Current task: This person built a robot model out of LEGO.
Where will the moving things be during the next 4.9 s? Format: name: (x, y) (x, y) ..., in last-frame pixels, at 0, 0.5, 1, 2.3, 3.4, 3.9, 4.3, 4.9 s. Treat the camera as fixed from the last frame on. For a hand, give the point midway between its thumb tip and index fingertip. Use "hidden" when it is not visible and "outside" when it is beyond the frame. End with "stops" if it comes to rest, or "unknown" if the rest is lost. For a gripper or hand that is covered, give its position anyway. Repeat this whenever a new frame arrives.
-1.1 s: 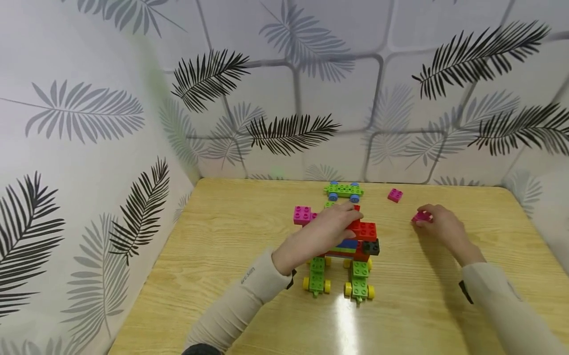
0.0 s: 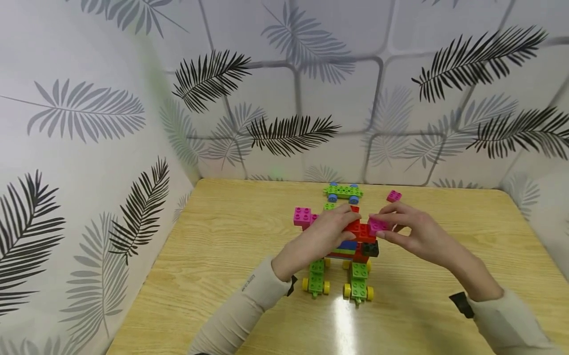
pink square brick: (394, 196) (394, 196) (394, 196) (396, 206) (388, 221) (388, 223) stops
right hand: (370, 225) (370, 227) (382, 199) (383, 205) (377, 221) stops

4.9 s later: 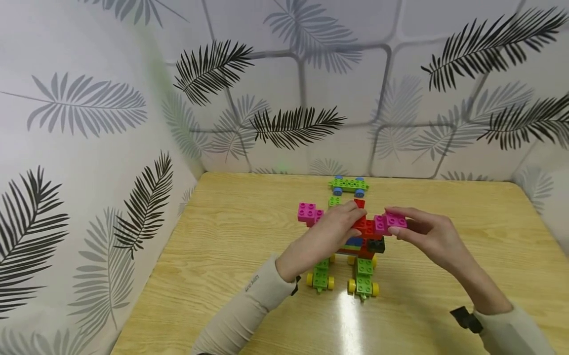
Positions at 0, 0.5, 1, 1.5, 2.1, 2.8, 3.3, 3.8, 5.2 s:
red square brick: (360, 203) (360, 203) (360, 203) (360, 203) (360, 203) (360, 203) (357, 204) (358, 204) (378, 177)
left hand: (361, 222) (357, 220) (312, 203) (310, 211) (322, 221) (319, 224) (321, 224) (324, 224) (326, 222)
right hand: (383, 217) (382, 216) (380, 217) (379, 217) (384, 204) (354, 199) (350, 202) (352, 203) (373, 179)

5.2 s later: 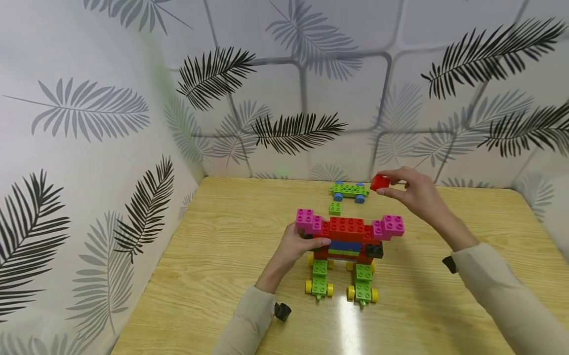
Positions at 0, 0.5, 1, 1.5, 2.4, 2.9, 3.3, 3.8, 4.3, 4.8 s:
red square brick: (380, 182) (367, 195) (350, 214) (348, 219) (348, 220) (348, 219) (348, 220) (349, 220) (348, 219) (344, 219)
right hand: (374, 184) (362, 196) (344, 215) (342, 218) (341, 220) (341, 221) (341, 221) (341, 221) (341, 216) (350, 187)

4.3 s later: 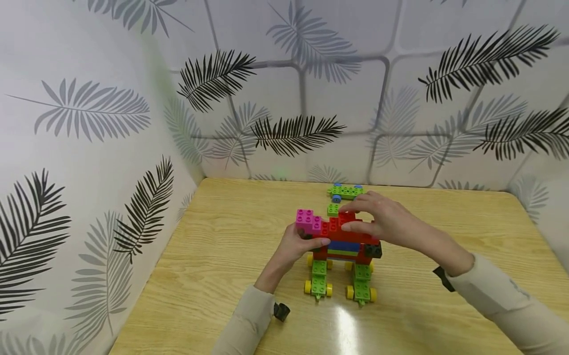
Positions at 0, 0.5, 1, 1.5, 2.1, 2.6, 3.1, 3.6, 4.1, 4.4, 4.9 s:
lime green square brick: (333, 210) (333, 210) (333, 210) (333, 210) (333, 210) (333, 208) (333, 208) (338, 204) (347, 193) (352, 188) (356, 185)
right hand: (339, 217) (349, 188) (347, 190) (339, 201) (332, 203) (331, 204) (331, 206) (334, 204) (342, 195) (347, 190) (351, 187)

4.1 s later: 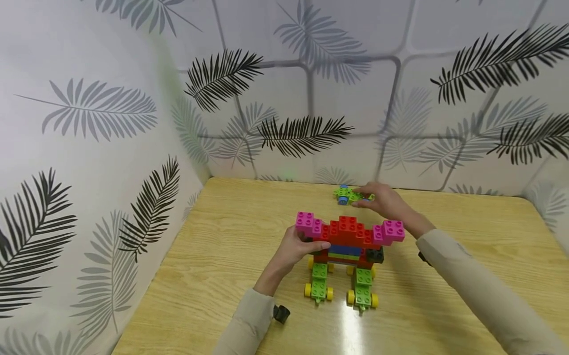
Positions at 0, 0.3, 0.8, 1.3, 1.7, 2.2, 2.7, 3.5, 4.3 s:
lime green square brick: (355, 197) (360, 192) (365, 189) (363, 197) (357, 207) (350, 218) stops
right hand: (349, 197) (354, 193) (359, 190) (356, 197) (352, 208) (344, 217) stops

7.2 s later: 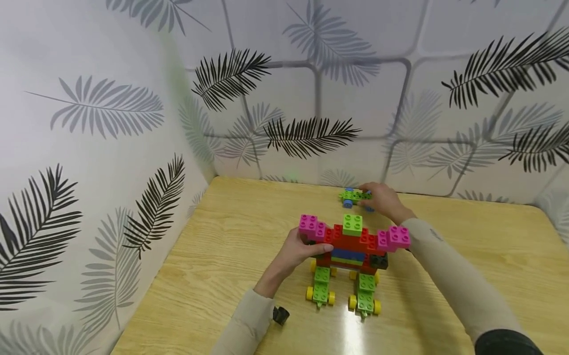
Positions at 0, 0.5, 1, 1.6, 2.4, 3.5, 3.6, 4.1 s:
green car base with blue wheels: (358, 197) (357, 197) (356, 198) (364, 195) (376, 188) (357, 204) (354, 209) (355, 217)
right hand: (354, 194) (355, 195) (352, 196) (361, 195) (370, 188) (351, 205) (348, 211) (347, 217)

